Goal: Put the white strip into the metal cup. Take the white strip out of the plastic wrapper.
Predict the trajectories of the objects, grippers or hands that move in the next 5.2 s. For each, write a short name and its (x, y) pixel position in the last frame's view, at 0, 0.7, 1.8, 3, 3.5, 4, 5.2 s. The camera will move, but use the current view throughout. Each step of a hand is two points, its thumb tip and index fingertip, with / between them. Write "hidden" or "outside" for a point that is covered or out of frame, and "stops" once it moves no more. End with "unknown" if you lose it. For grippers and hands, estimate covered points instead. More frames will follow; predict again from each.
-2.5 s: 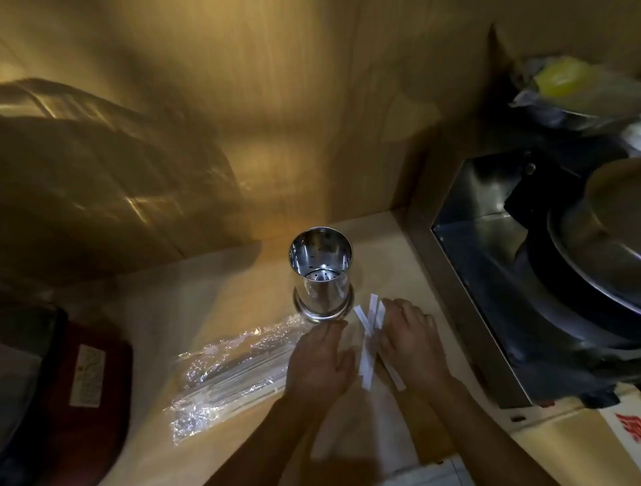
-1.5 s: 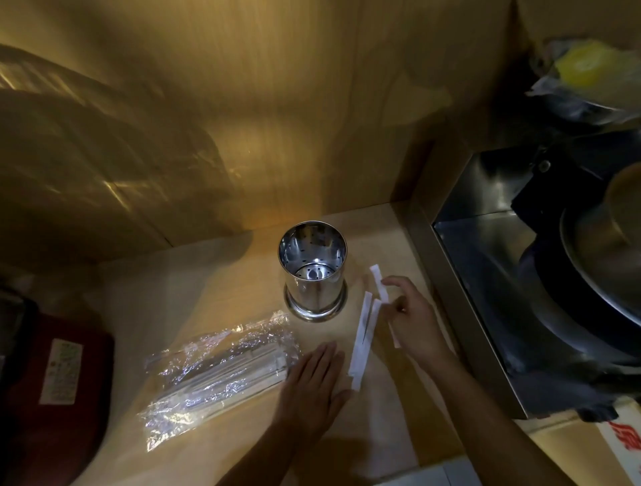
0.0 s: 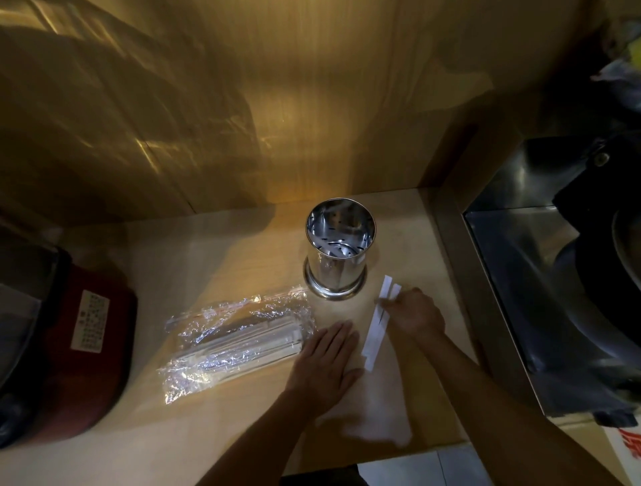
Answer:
few white paper-wrapped strips: (380, 321) (426, 220) (326, 231) stops
thick bundle of white strips: (235, 354) (235, 354) (235, 354) (255, 355) (253, 372) (241, 332) (249, 345)
clear plastic wrapper: (237, 341) (237, 341) (237, 341) (236, 329) (243, 332) (236, 295) (240, 289)
left hand: (359, 366)/(350, 337) (360, 367)/(352, 337) (330, 337)/(330, 337) (262, 398)/(243, 369) (236, 397)/(230, 339) (208, 340)/(224, 317) (198, 343)/(212, 326)
right hand: (380, 296)/(400, 303) (418, 214)/(421, 214) (285, 261)/(285, 262) (285, 365)/(284, 346) (280, 375)/(262, 337) (274, 325)/(261, 309) (286, 338)/(279, 319)

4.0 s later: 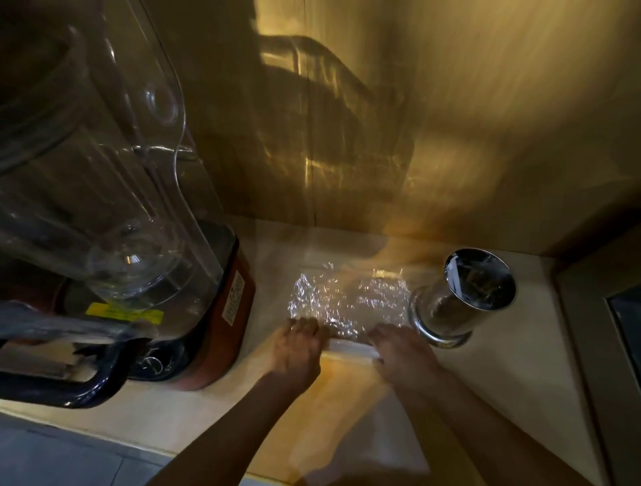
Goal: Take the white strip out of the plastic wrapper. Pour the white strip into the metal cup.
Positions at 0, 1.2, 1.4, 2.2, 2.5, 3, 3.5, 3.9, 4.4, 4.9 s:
thick bundle of white strips: (349, 348) (353, 362) (350, 343) (353, 385) (354, 390) (346, 396) (358, 383) (387, 370) (459, 347) (428, 337)
clear plastic wrapper: (349, 311) (352, 306) (354, 296) (345, 337) (349, 361) (330, 330) (329, 308) (343, 307) (384, 304) (387, 305)
left hand: (316, 345)/(332, 328) (306, 345)/(318, 333) (303, 337)/(307, 334) (330, 403)/(328, 363) (330, 386)/(322, 352) (374, 299)/(399, 276) (386, 239)/(394, 245) (347, 218)/(349, 218) (309, 249)/(311, 248) (388, 268)/(378, 266)
right hand: (379, 351)/(366, 332) (385, 367)/(379, 346) (390, 370)/(385, 345) (384, 340)/(401, 331) (389, 342)/(386, 342) (395, 341)/(384, 339) (420, 367)/(417, 364) (452, 351)/(452, 356) (501, 309)/(500, 313) (496, 320)/(498, 315)

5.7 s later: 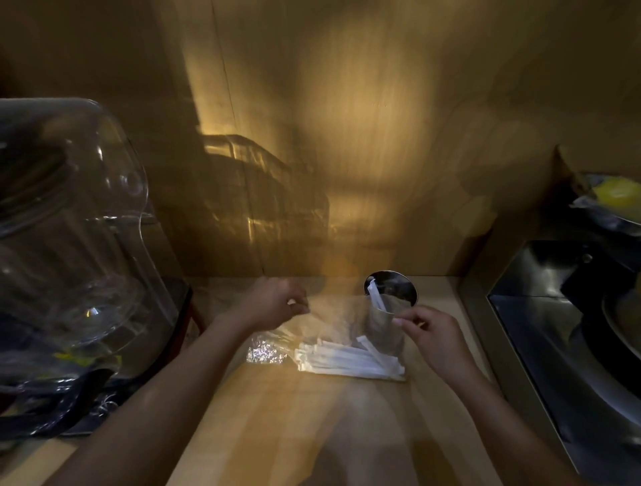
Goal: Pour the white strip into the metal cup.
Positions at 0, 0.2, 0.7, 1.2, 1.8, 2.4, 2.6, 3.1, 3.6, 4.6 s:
thick bundle of white strips: (351, 361) (335, 359) (327, 362) (335, 352) (380, 311) (484, 329) (502, 334) (486, 318) (438, 300) (427, 293)
clear plastic wrapper: (325, 333) (326, 332) (327, 331) (332, 317) (402, 268) (535, 274) (549, 275) (499, 249) (464, 226) (423, 230)
left hand: (310, 308)/(308, 301) (310, 298)/(313, 301) (323, 294)/(328, 297) (348, 275)/(348, 275) (415, 210)/(414, 206) (507, 196)/(508, 197) (510, 196)/(513, 198) (463, 188)/(461, 187) (399, 187)/(395, 187) (361, 199)/(363, 198)
right hand: (394, 322)/(393, 322) (397, 326)/(402, 331) (415, 330)/(417, 339) (420, 346)/(421, 341) (472, 348)/(474, 347) (628, 383)/(636, 385) outside outside/(636, 341) (586, 284)/(589, 284) (502, 290)/(498, 284)

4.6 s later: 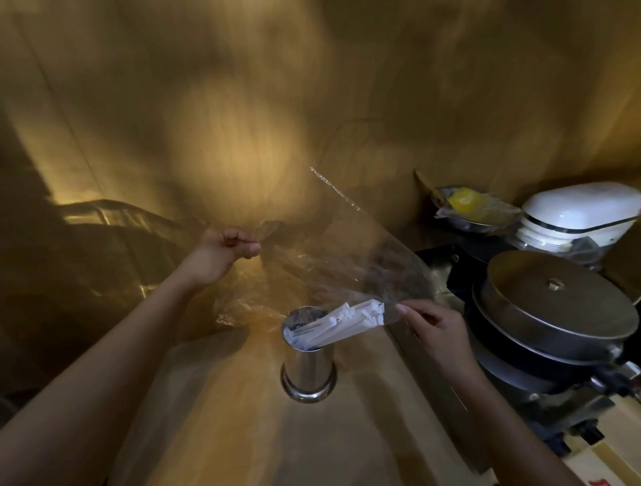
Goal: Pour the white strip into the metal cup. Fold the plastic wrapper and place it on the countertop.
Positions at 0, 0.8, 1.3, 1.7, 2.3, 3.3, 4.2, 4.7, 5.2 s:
thick bundle of white strips: (338, 325) (311, 308) (307, 312) (293, 330) stops
clear plastic wrapper: (320, 266) (262, 278) (260, 257) (257, 246) (267, 230) (239, 235) (228, 313) (239, 341) (234, 334)
left hand: (258, 246)/(259, 245) (203, 314)/(204, 312) (206, 307)/(206, 304) (200, 295)/(200, 294) (201, 287)/(203, 289) (158, 295)/(157, 308) (114, 337)/(111, 335) (155, 328)/(170, 333) (169, 349)/(168, 330)
right hand: (396, 306)/(391, 302) (323, 255)/(319, 248) (324, 255)/(320, 255) (328, 245)/(324, 242) (343, 225)/(342, 224) (314, 272)/(312, 274) (320, 283)/(313, 290) (313, 271)/(302, 255) (302, 318)/(304, 306)

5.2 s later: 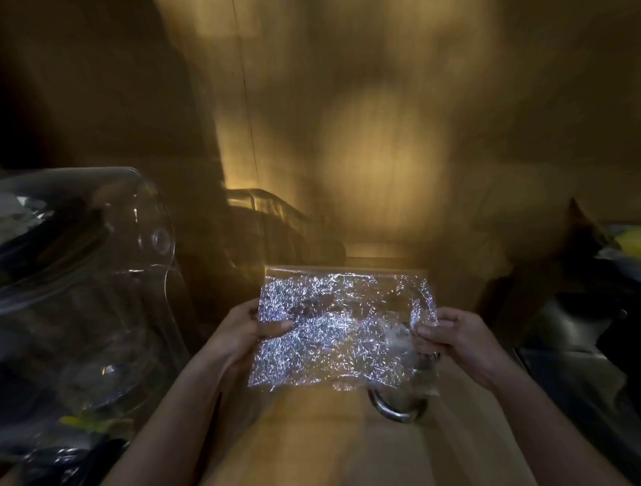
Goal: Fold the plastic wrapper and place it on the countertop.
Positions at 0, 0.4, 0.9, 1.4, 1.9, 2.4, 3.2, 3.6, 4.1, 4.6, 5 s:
clear plastic wrapper: (347, 331) (354, 321) (322, 307) (327, 318) (339, 306) (359, 310) (353, 345) (349, 381) (367, 406) (343, 371) (334, 386)
left hand: (294, 328)/(292, 311) (290, 319)/(286, 320) (286, 294)/(284, 296) (282, 284)/(283, 278) (312, 310)/(308, 288) (324, 311)/(321, 310) (300, 318)/(299, 315) (281, 332)/(296, 335) (338, 377)/(335, 362) (325, 360)/(323, 356) (317, 366)/(308, 354)
right hand: (415, 334)/(416, 322) (428, 333)/(436, 329) (408, 314)/(416, 269) (378, 305)/(377, 303) (383, 304)/(381, 298) (402, 308)/(396, 301) (407, 325)/(402, 320) (420, 342)/(413, 339) (378, 362)/(358, 319) (377, 347)/(375, 307) (358, 375)/(359, 343)

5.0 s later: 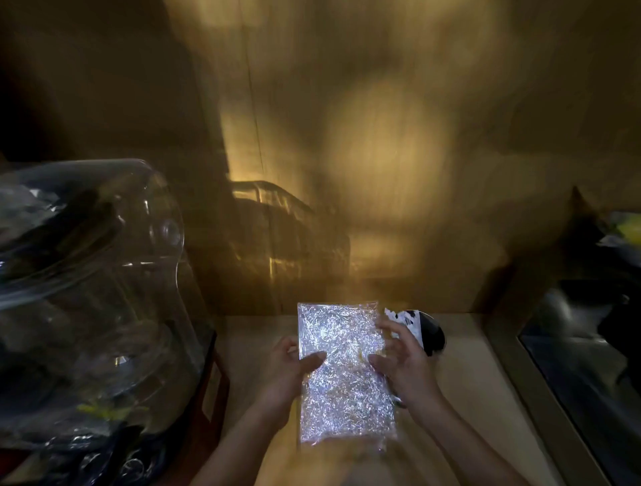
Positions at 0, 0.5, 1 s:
clear plastic wrapper: (344, 373) (332, 420) (323, 398)
left hand: (326, 354)/(317, 343) (304, 429)/(300, 411) (317, 411)/(305, 378)
right hand: (366, 361)/(367, 331) (353, 418)/(349, 399) (333, 411)/(332, 392)

